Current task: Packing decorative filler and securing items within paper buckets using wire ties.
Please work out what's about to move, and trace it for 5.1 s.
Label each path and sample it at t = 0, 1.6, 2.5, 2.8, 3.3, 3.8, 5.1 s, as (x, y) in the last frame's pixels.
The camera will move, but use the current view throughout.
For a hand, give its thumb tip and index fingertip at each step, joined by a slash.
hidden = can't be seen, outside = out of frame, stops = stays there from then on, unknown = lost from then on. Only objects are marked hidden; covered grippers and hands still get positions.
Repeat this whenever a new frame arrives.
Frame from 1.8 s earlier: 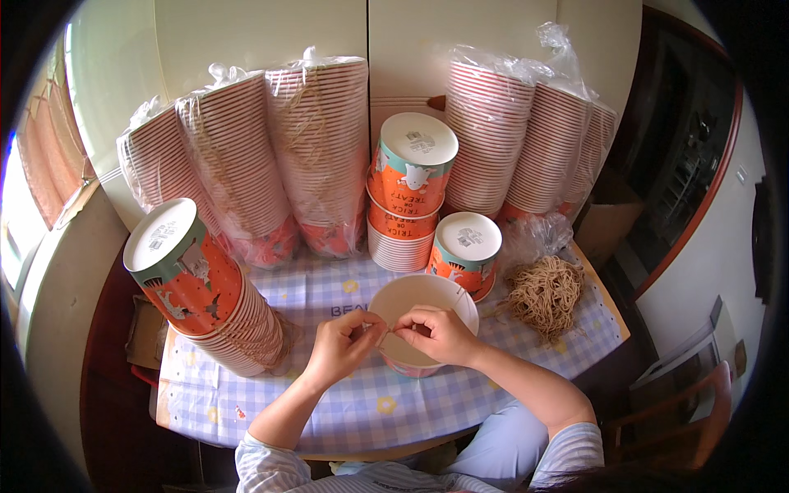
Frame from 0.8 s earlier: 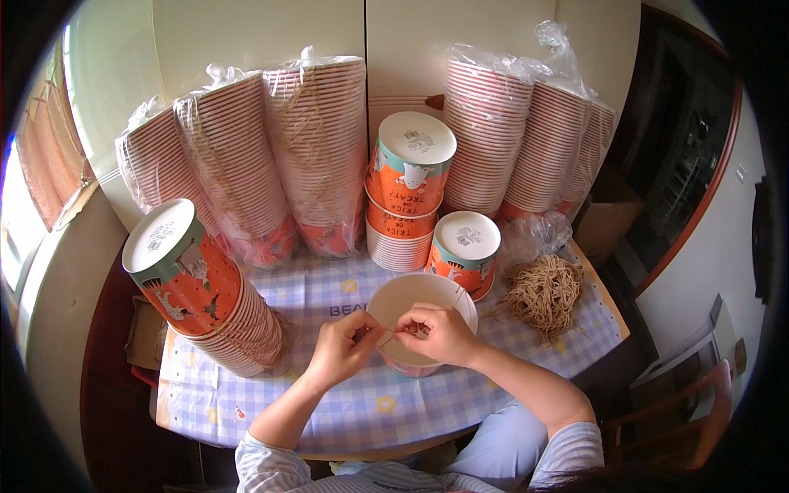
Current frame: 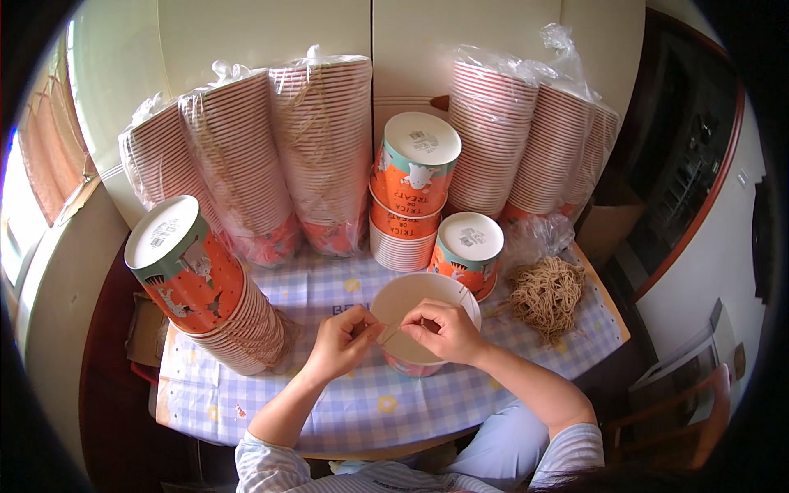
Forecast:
orange Halloween paper bucket: (424, 320) (424, 320) (424, 320) (424, 320) (424, 326) (402, 318) (406, 318)
tan twine strand: (392, 329) (413, 305) (390, 371) (389, 371) (387, 368) (398, 364) (393, 375)
left hand: (379, 327)/(373, 331) (383, 334)/(378, 331) (374, 374)/(374, 370) (388, 377)/(390, 372) (383, 374)/(388, 373) (394, 370)/(397, 370) (387, 357)/(385, 360)
right hand: (407, 330)/(407, 325) (446, 288)/(446, 276) (410, 400)/(409, 396) (409, 400)/(408, 397) (407, 402)/(405, 401) (444, 394)/(437, 393) (392, 411)/(410, 402)

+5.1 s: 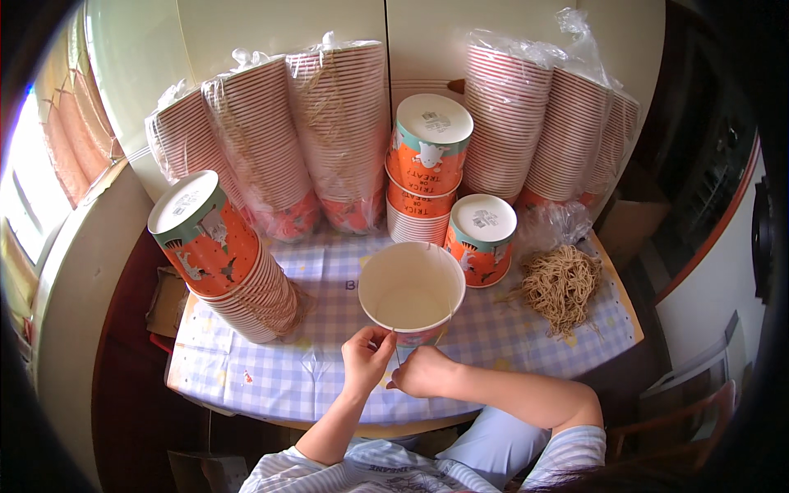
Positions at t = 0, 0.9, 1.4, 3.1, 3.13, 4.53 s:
orange Halloween paper bucket: (412, 293) (400, 298) (311, 278) (201, 231) stops
tan twine strand: (397, 351) (390, 362) (345, 278) hidden hidden hidden
left hand: (393, 333)/(390, 335) (356, 326)/(360, 314) (239, 261)/(239, 256) (198, 255)/(171, 211) (198, 255)/(171, 212) (410, 183)/(415, 147)
right hand: (393, 387)/(412, 381) (393, 394)/(404, 383) (389, 337)/(378, 296) (232, 258)/(231, 182) (233, 258)/(234, 182) (410, 371)/(407, 353)

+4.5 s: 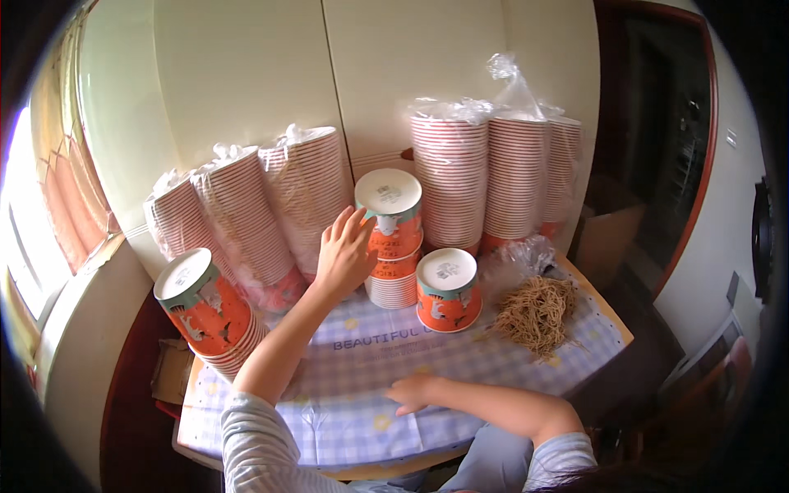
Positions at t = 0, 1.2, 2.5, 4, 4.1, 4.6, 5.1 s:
orange Halloween paper bucket: (390, 214) (371, 325) (362, 339) (371, 332) stops
left hand: (373, 251)/(372, 220) (324, 343)/(328, 340) (382, 383)/(389, 373) (387, 383)/(383, 374) stops
right hand: (402, 415)/(398, 400) (415, 329)/(409, 318) (411, 340)/(412, 325) (391, 374)/(392, 370) (390, 374)/(391, 369) (459, 352)/(455, 352) (490, 343)/(485, 343)

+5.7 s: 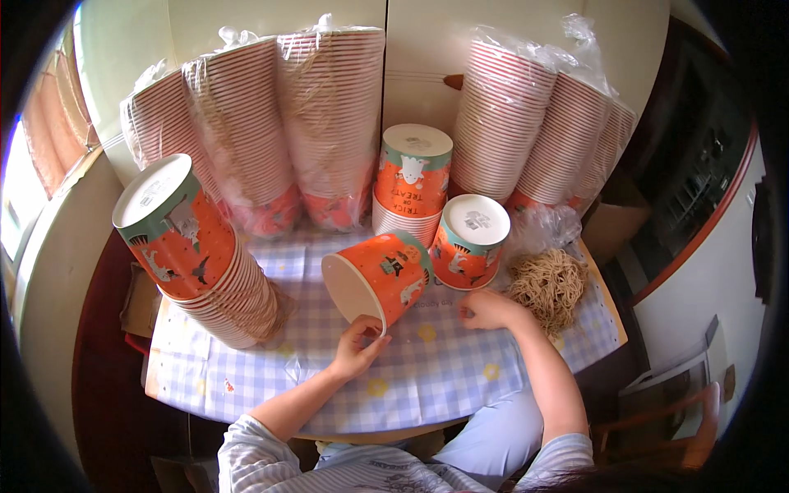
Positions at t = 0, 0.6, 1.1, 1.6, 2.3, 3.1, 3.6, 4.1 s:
tan twine strand: hidden hidden (488, 310) (399, 333) (395, 325) stops
right hand: (469, 322)/(466, 316) (494, 311)/(490, 307) (485, 314)/(486, 307) (408, 330)/(406, 326) (398, 326)/(402, 320) (398, 326)/(402, 323) stops

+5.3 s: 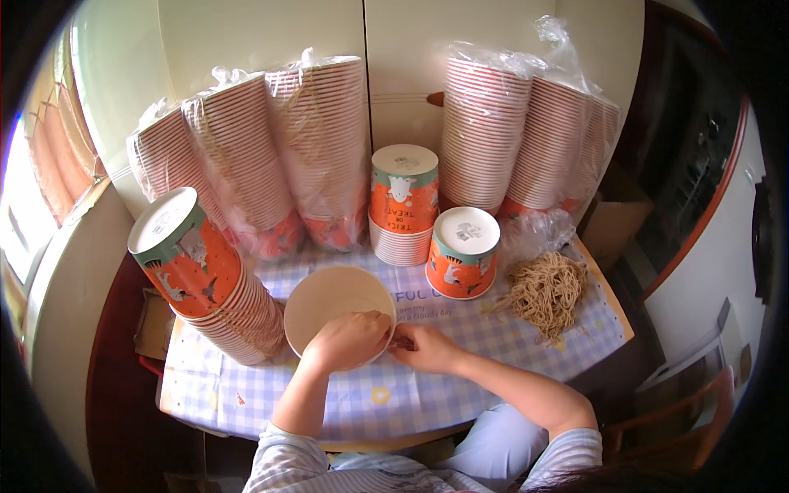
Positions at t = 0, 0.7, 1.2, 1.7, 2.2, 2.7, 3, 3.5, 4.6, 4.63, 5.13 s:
orange Halloween paper bucket: (339, 313) (359, 305) stops
tan twine strand: (394, 344) (387, 316) (400, 321) (411, 322) (413, 323) (412, 313) (414, 312) (414, 312) (413, 316) (413, 317) (410, 323)
left hand: (385, 336)/(378, 332) (372, 302)/(369, 303) (384, 294)/(384, 302) (408, 309)/(407, 300) (406, 309)/(412, 292) (407, 319)/(409, 306) (407, 321)/(406, 320) (406, 318)/(403, 320) (405, 328)/(411, 330) (405, 330)/(411, 332) (402, 320)/(403, 321)
right hand: (390, 350)/(390, 341) (413, 336)/(415, 323) (416, 329)/(419, 312) (409, 327)/(410, 312) (407, 326)/(405, 307) (416, 314)/(414, 315) (421, 309)/(419, 309) (419, 311)/(422, 309) (431, 311)/(422, 314) (431, 312)/(421, 315) (414, 326)/(419, 320)

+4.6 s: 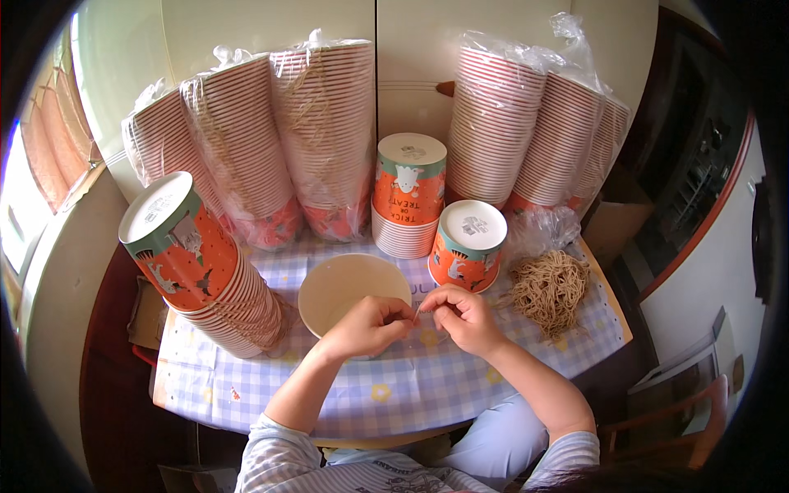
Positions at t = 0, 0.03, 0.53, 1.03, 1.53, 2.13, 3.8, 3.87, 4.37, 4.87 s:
tan twine strand: (417, 313) (417, 313) (413, 320) (419, 303) (398, 317) (404, 310) (404, 317) stops
left hand: (409, 325)/(414, 326) (409, 327)/(414, 328) (405, 317)/(406, 317) (406, 305)/(406, 305) (393, 304)/(392, 304) (397, 310)/(395, 307) (397, 322)/(394, 319) (395, 321)/(393, 316) (392, 320)/(391, 317) (399, 323)/(393, 322)
right hand: (436, 308)/(426, 311) (436, 309)/(426, 312) (417, 323)/(423, 317) (431, 304)/(437, 302) (402, 342)/(405, 338) (408, 317)/(415, 295) (407, 312)/(411, 301) (407, 312)/(411, 300) stops

